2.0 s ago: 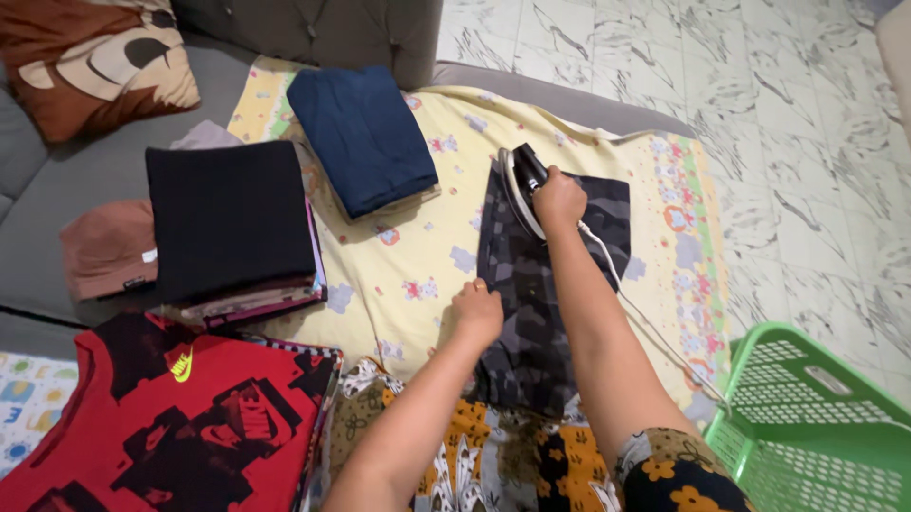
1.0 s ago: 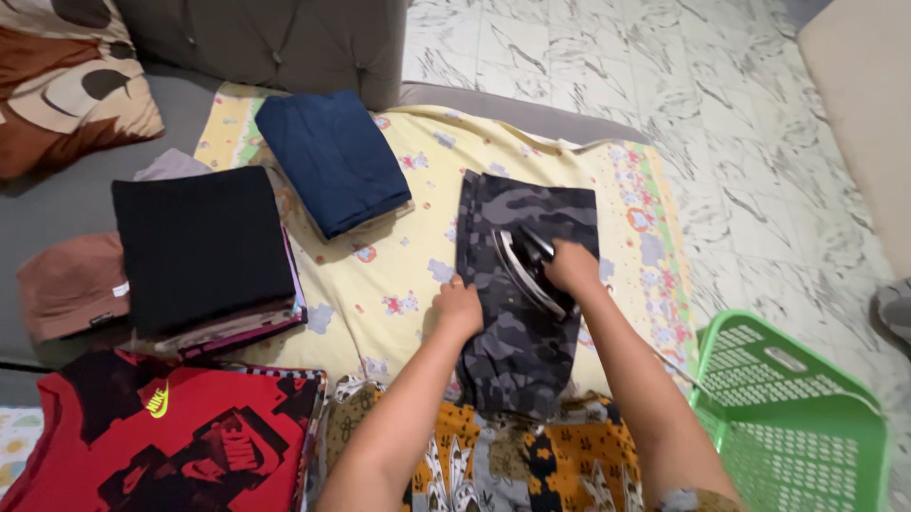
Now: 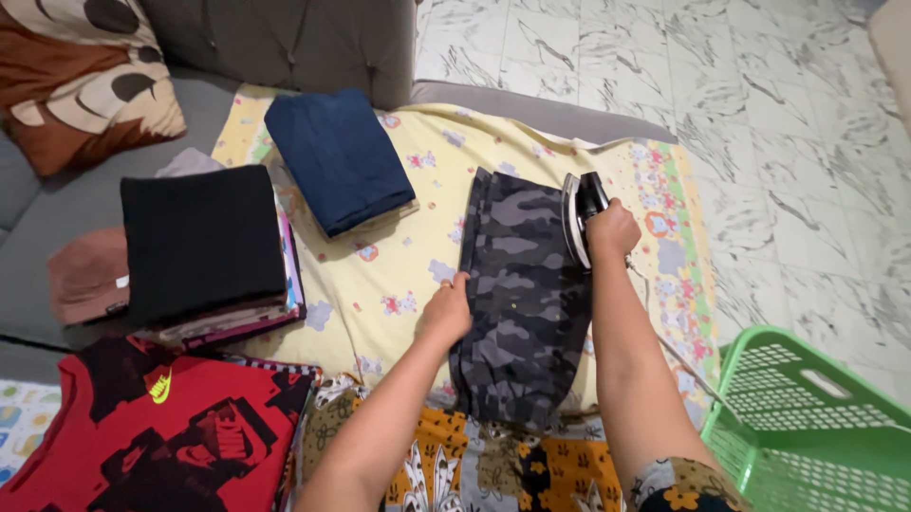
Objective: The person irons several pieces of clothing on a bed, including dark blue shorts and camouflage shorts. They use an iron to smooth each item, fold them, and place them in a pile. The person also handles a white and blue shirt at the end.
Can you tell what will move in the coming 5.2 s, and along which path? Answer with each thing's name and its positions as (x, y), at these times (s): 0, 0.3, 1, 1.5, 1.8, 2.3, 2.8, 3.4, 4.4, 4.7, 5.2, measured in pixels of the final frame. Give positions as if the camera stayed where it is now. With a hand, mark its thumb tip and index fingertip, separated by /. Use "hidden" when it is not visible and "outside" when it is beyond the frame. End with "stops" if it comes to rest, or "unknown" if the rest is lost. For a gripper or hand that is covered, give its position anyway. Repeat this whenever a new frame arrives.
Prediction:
black and silver iron: (585, 216) (586, 211) (572, 349) (515, 314) (497, 285) (573, 317) (636, 336) (679, 382) stops
camouflage shorts: (524, 296) (524, 296) (524, 296) (524, 296) (524, 296) (524, 296) (556, 348) outside outside (772, 347) (566, 381)
left hand: (461, 310)/(462, 280) (477, 318)/(459, 302) (484, 311)/(470, 311) (481, 323)/(464, 313) (477, 323)/(463, 314) (480, 323)/(462, 314) (491, 362)/(462, 346) (522, 421)/(539, 382) (676, 379)/(676, 304) (621, 267)/(677, 231) (458, 394)/(477, 377)
right hand: (605, 214)/(609, 211) (606, 212)/(611, 208) (599, 355)/(594, 334) (536, 314)/(542, 297) (522, 280)/(522, 270) (596, 316)/(606, 305) (659, 334)/(667, 330) (570, 415)/(575, 366) (718, 338)/(706, 311) (774, 290)/(838, 263) (566, 426)/(554, 404)

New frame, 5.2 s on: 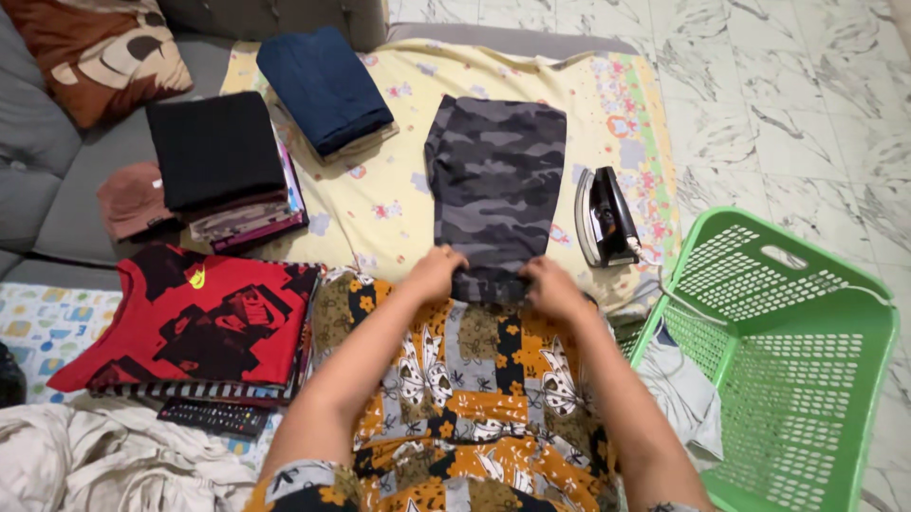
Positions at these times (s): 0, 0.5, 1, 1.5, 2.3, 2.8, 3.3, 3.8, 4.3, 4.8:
black and silver iron: (606, 218) (594, 217) (508, 242) (441, 207) (516, 238) (464, 177) (469, 170) (523, 222) (528, 148) (530, 114)
camouflage shorts: (495, 196) (486, 192) (453, 161) stops
left hand: (444, 279)/(460, 265) (454, 251)/(435, 259) (450, 250)/(436, 254) (438, 243)/(434, 236) (441, 257)/(442, 240) (450, 244)/(455, 228) (449, 239)/(452, 219) (468, 255)/(463, 209) (461, 268)/(453, 204) (457, 269)/(451, 203)
right hand: (535, 292)/(523, 274) (606, 210)/(620, 207) (530, 242)/(537, 230) (458, 207)/(467, 196) (535, 236)/(545, 225) (480, 174)/(490, 165) (488, 162)/(492, 154) (547, 220)/(556, 215) (549, 143)/(556, 139) (551, 107)/(554, 105)

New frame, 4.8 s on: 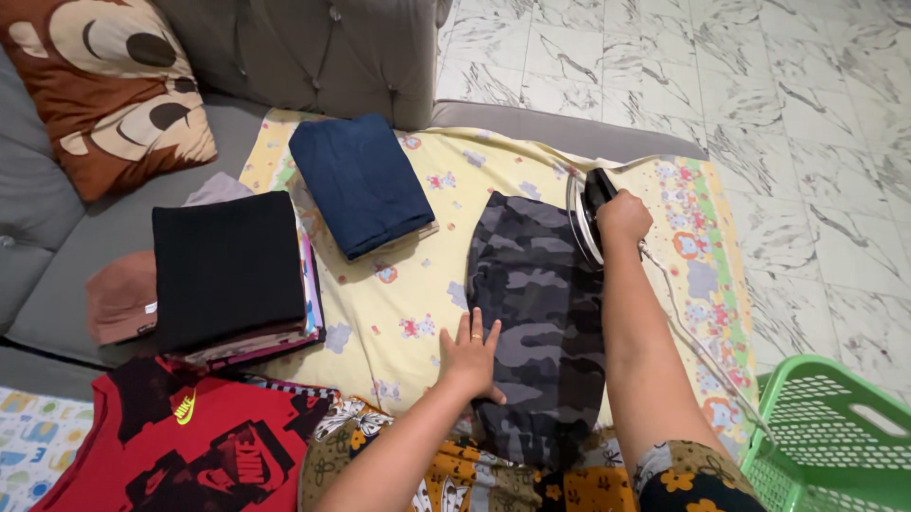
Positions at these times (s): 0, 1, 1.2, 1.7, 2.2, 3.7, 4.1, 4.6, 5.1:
black and silver iron: (591, 213) (570, 356) (536, 329) (511, 248) (623, 254) (686, 306) stops
camouflage shorts: (541, 324) (541, 324) (541, 324) (541, 324) (541, 324) (538, 308) (532, 342) (563, 375) (554, 366)
left hand: (501, 406)/(496, 318) (510, 402)/(499, 323) (513, 409)/(500, 328) (509, 408)/(497, 326) (515, 397)/(502, 321) (488, 275)/(478, 275) (483, 306)/(495, 290) (472, 406)/(510, 382) (470, 415)/(503, 391)
right hand: (614, 204)/(616, 201) (587, 351)/(598, 341) (558, 320)/(566, 312) (530, 243)/(537, 234) (643, 238)/(651, 237) (509, 226)/(506, 207) (569, 341)/(561, 321) (598, 461)/(575, 406) (608, 437)/(574, 408)

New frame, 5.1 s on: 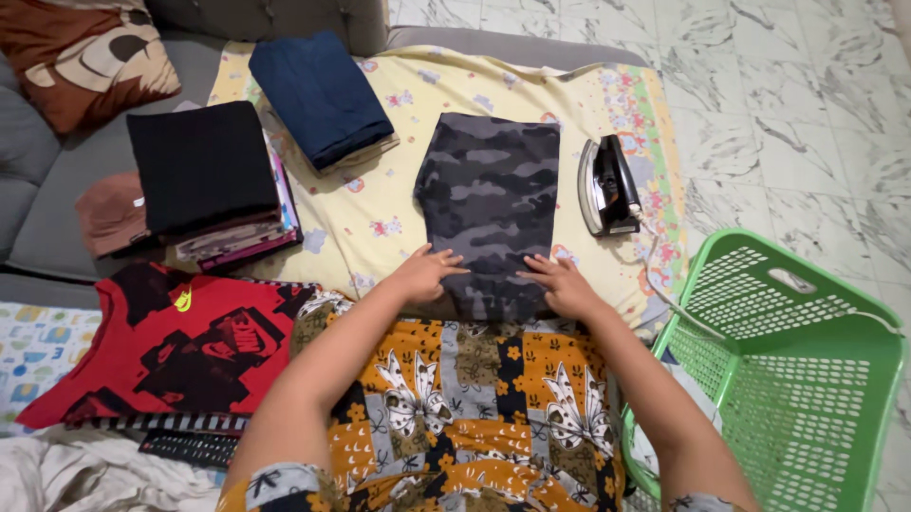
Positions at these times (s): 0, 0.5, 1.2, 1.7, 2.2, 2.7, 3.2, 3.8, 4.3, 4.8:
black and silver iron: (609, 186) (609, 186) (609, 186) (602, 183) (511, 258) (481, 252) (464, 237) (481, 219) (486, 209) (546, 231)
left hand: (437, 292)/(465, 270) (463, 259)/(448, 254) (456, 269)/(435, 253) (454, 259)/(435, 241) (462, 273)/(439, 269) (455, 269)/(437, 271) (452, 273)/(445, 264) (472, 274)/(462, 242) (490, 263)/(477, 231) (509, 258)/(491, 223)
right hand: (553, 297)/(524, 277) (535, 254)/(553, 257) (575, 220)/(591, 206) (611, 169)/(625, 172) (531, 259)/(536, 245) (493, 250)/(502, 239) (481, 228)/(486, 222) (500, 200)/(503, 200) (505, 187)/(506, 188) (564, 220)/(572, 212)

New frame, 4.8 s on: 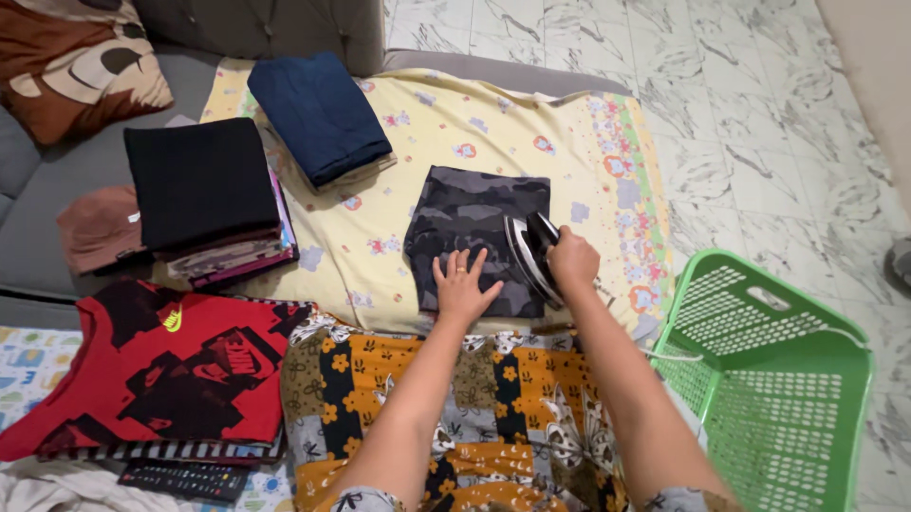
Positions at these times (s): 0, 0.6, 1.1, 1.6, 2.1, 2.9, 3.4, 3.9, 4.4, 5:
black and silver iron: (535, 257) (531, 208) (585, 240) (603, 239) stops
camouflage shorts: (480, 238) (480, 238) (480, 238) (484, 246) (481, 281) (473, 264) (469, 276) (474, 264) (373, 70) (334, 108)
left hand: (499, 284)/(481, 249) (493, 286)/(476, 248) (484, 289)/(475, 245) (441, 299)/(469, 278) (435, 327)/(458, 297) (436, 233)/(419, 227) (432, 246)/(410, 230) (389, 226)/(373, 219) (370, 210)/(365, 205) (343, 194)/(342, 189)
right hand: (552, 246)/(559, 239) (553, 192)/(554, 193) (590, 230)/(612, 215) (514, 334)/(504, 291) (537, 332)/(534, 313) (519, 236)/(539, 228) (518, 265)/(521, 269) (527, 256)/(526, 258) (431, 43)/(414, 36) (377, 142)/(370, 142)

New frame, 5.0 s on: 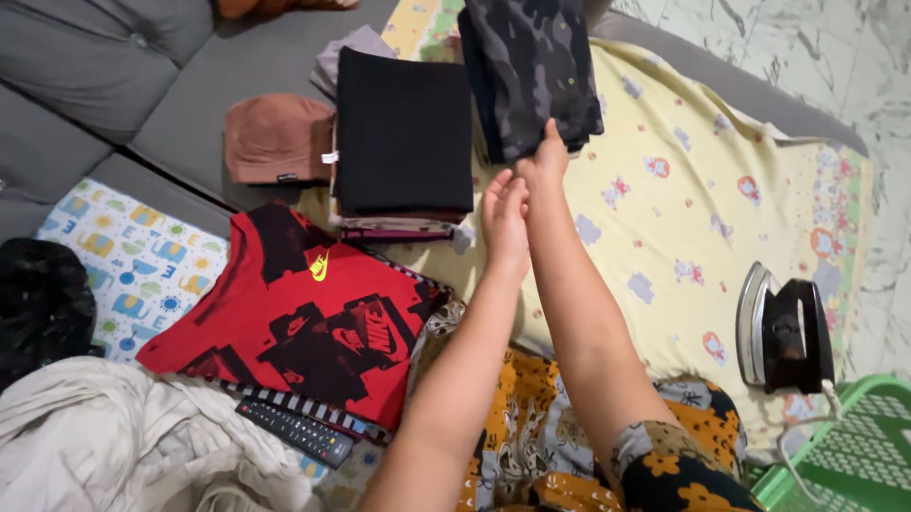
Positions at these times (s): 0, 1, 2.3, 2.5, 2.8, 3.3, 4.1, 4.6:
black and silver iron: (783, 331) (787, 361) (821, 398) stops
white and blue shirt: outside outside outside outside outside (753, 508) outside outside
left hand: (518, 186)/(512, 176) (608, 319)/(602, 285) (590, 400)/(599, 372) (597, 401)/(614, 369) (634, 432)/(637, 406) outside outside outside
right hand: (551, 122)/(541, 117) (793, 400)/(823, 397) (686, 445)/(688, 440) (693, 444)/(692, 439) (778, 484)/(773, 474) outside outside outside

